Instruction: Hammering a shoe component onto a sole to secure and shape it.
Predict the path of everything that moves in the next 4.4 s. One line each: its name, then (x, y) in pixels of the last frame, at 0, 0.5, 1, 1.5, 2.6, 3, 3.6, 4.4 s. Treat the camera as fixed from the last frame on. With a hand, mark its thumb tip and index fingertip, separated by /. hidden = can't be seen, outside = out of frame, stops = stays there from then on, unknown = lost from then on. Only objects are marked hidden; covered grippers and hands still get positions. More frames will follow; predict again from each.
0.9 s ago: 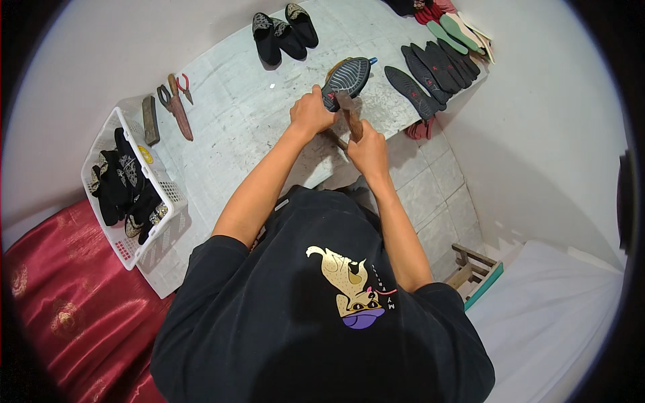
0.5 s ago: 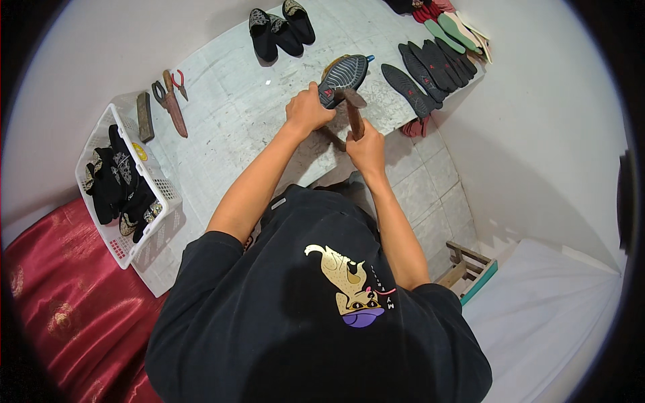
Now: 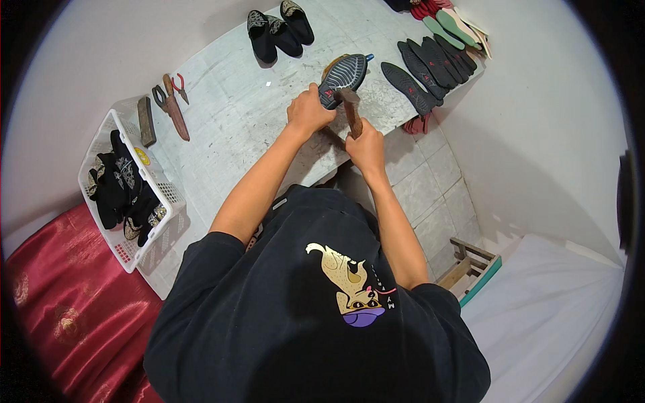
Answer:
black shoe with ribbed sole: (341, 79) (341, 80) (342, 84) (333, 94) (323, 104) stops
wooden-handled hammer: (352, 111) (350, 107) (355, 98) (347, 104) (339, 100) (342, 96) (355, 86) (362, 95)
left hand: (332, 110)/(314, 94) (330, 113)/(314, 95) (330, 117)/(315, 99) (320, 127)/(305, 111) (312, 138)/(300, 123) stops
right hand: (350, 134)/(354, 128) (349, 128)/(353, 122) (357, 117)/(360, 113) (358, 120)/(359, 116) (348, 120)/(348, 113) (351, 118)/(352, 110) (359, 107)/(363, 101) (362, 116)/(367, 113)

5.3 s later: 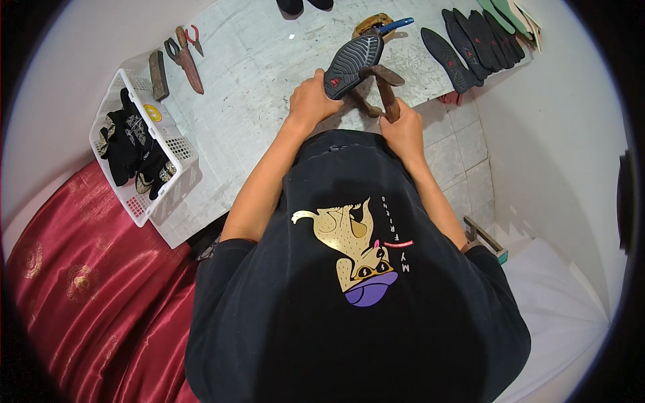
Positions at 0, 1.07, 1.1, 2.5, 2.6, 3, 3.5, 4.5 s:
black shoe with ribbed sole: hidden (351, 67) (352, 66) (346, 63) (345, 63) (337, 70) (326, 81) (333, 81)
wooden-handled hammer: (386, 93) (357, 93) (360, 89) (379, 77) (379, 83) (404, 88) (402, 73) (420, 88)
right hand: (383, 115)/(388, 110) (370, 115)/(374, 104) (371, 113)/(375, 102) (379, 94)/(385, 87) (377, 103)/(383, 96) (392, 107)/(400, 105) (402, 90)/(412, 85) (366, 56)/(358, 37)

